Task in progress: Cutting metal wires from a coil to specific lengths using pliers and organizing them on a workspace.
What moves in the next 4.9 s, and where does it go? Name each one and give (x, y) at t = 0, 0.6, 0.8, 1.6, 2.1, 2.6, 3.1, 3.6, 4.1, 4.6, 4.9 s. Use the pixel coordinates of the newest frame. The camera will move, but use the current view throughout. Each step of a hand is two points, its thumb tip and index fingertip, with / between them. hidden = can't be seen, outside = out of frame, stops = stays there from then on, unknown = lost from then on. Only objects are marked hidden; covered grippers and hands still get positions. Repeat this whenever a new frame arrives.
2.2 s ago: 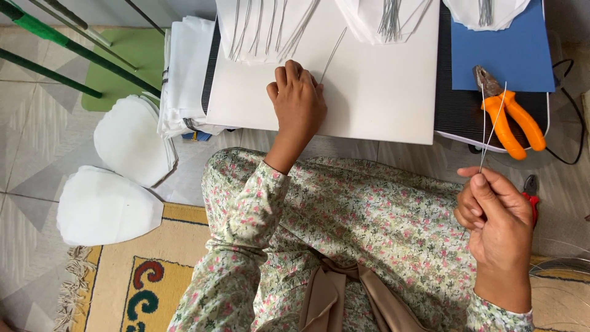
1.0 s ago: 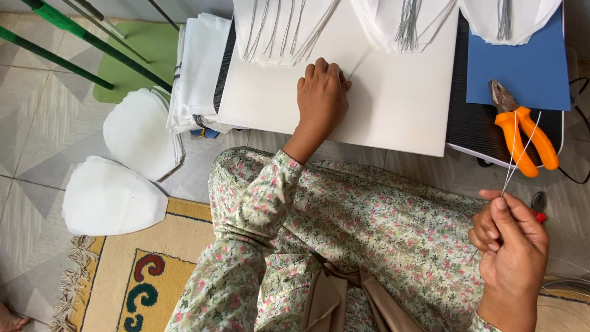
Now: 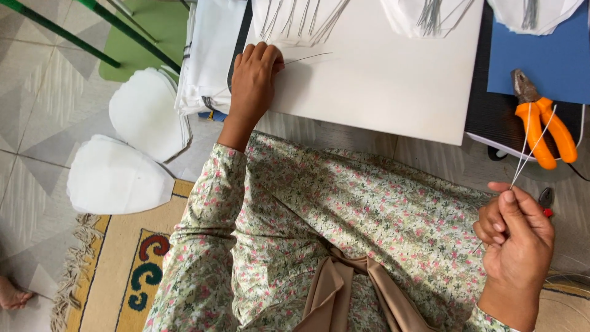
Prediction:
orange-handled pliers: (536, 113) (536, 113) (536, 113) (536, 113) (536, 113) (536, 113) (536, 113) (536, 113) (536, 113) outside outside
single curved wire piece: (272, 66) (317, 53) stops
pair of thin metal wires: (512, 184) (508, 188) (515, 191) (534, 176) (550, 151) outside (533, 137) (477, 126) (498, 137) (503, 137) (562, 155)
left hand: (281, 59)/(277, 63) (384, 94)/(388, 85) (489, 148)/(511, 131) (554, 141)/(573, 138) (531, 62)/(550, 72) outside/(505, 11) (509, 114)/(568, 90) (494, 149)/(507, 153) (497, 170)/(512, 177) (525, 183)/(525, 184) (587, 209)/(587, 211)
right hand: (506, 195)/(494, 186) (501, 206)/(488, 193) (509, 211)/(494, 199) (531, 194)/(503, 190) (559, 192)/(523, 193) outside/(560, 164) (538, 167)/(515, 177) (527, 225)/(493, 216) (553, 160)/(549, 164) (577, 127)/(582, 134) outside

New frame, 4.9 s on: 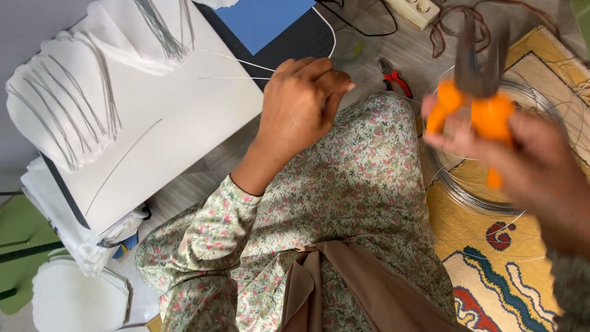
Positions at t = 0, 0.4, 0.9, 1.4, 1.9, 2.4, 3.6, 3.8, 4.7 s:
orange-handled pliers: (478, 103) (422, 162) (437, 134) (491, 114) (492, 121) (492, 122) (487, 122) (486, 121) (425, 160)
pair of thin metal wires: (290, 77) (325, 65) (336, 75) (335, 83) (335, 94) stops
left hand: (341, 85)/(342, 87) (382, 70)/(378, 72) (401, 78)/(394, 81) (400, 89)/(393, 85) (399, 100)/(390, 93) (392, 103)/(385, 95) (390, 105)/(387, 98) (390, 105)/(387, 96) (386, 99)/(382, 100)
right hand: (463, 144)/(447, 122) (413, 175)/(405, 160) (418, 146)/(415, 125) (455, 111)/(460, 126) (463, 108)/(471, 115) (469, 108)/(472, 111) (462, 109)/(468, 113) (461, 109)/(464, 112) (396, 172)/(410, 154)

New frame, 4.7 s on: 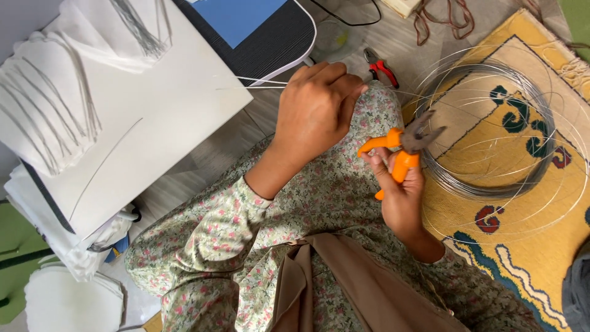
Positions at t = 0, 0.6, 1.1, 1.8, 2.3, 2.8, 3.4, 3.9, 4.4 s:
orange-handled pliers: (401, 149) (399, 132) (389, 132) (394, 130) (392, 128) (397, 126) (399, 125) (398, 123) (395, 129)
pair of thin metal wires: (304, 85) (301, 101) (291, 108) (290, 129) (292, 140) (299, 146) (302, 147) (304, 146) (309, 145)
left hand: (357, 88)/(354, 89) (365, 99)/(361, 101) (357, 99)/(352, 102) (359, 122)/(358, 115) (363, 128)/(360, 119) (366, 132)/(363, 128) (366, 134)/(360, 131) (365, 130)/(364, 124) (370, 136)/(369, 129)
right hand: (374, 163)/(388, 144) (371, 153)/(383, 126) (361, 153)/(373, 127) (365, 152)/(378, 138) (361, 136)/(385, 110) (372, 126)/(422, 112) (377, 124)/(411, 99) (374, 121)/(397, 103) (375, 125)/(384, 113)

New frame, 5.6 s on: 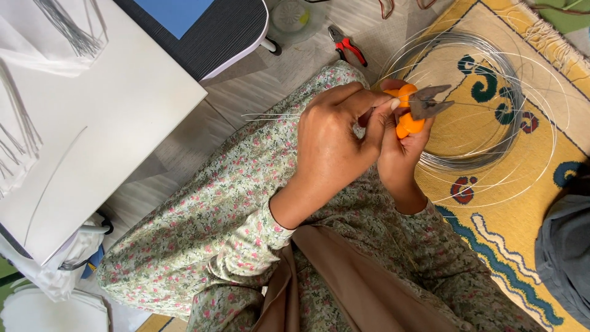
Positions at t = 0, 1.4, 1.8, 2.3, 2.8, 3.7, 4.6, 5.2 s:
orange-handled pliers: (412, 108) (384, 67) (363, 23) (375, 45) (384, 82) (371, 98) (233, 26) (232, 42)
pair of thin metal wires: (318, 113) (296, 88) (279, 33) (294, 32) (308, 49) (314, 56) (270, 47) (279, 47)
left hand: (385, 108)/(383, 107) (356, 67)/(358, 65) (331, 14)/(333, 11) (342, 12)/(340, 17) (355, 39)/(356, 42) (363, 42)/(361, 44) (331, 35)/(334, 36) (331, 38)/(330, 43)
right hand: (381, 116)/(406, 90) (356, 60)/(358, 64) (340, 30)/(352, 13) (351, 54)/(384, 23) (368, 100)/(366, 95) (368, 112)/(384, 58) (242, 43)/(238, 12) (372, 69)/(378, 56)

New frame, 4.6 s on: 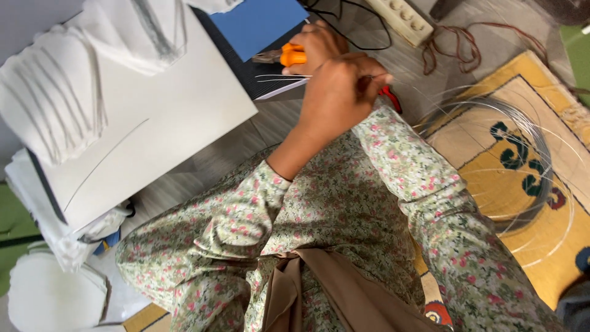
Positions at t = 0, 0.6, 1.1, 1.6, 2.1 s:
orange-handled pliers: (289, 56) (292, 69) stops
pair of thin metal wires: (327, 80) (334, 81) (358, 94) (402, 112) (399, 112)
left hand: (380, 80)/(382, 82) (379, 83)/(377, 86) (392, 88)/(392, 92) (419, 93)/(424, 95) (415, 67)/(421, 66)
right hand: (291, 71)/(294, 46) (409, 114)/(417, 105) (433, 91)/(436, 89) (448, 80)/(445, 72) (440, 56)/(436, 55)

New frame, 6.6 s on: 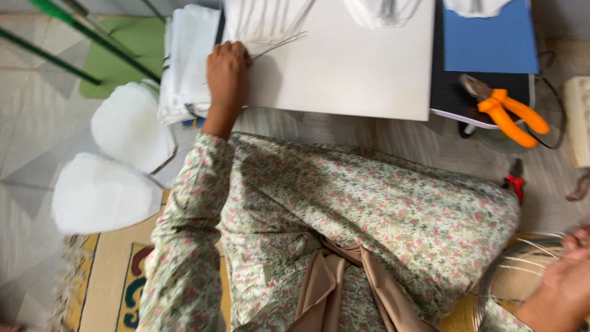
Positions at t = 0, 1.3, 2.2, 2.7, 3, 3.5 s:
pair of thin metal wires: (258, 55) (317, 62) stops
long thin wire strands: hidden outside outside outside (536, 266) outside
left hand: (244, 57)/(243, 59) outside outside outside (576, 178)/(585, 174) (394, 35)/(396, 22)

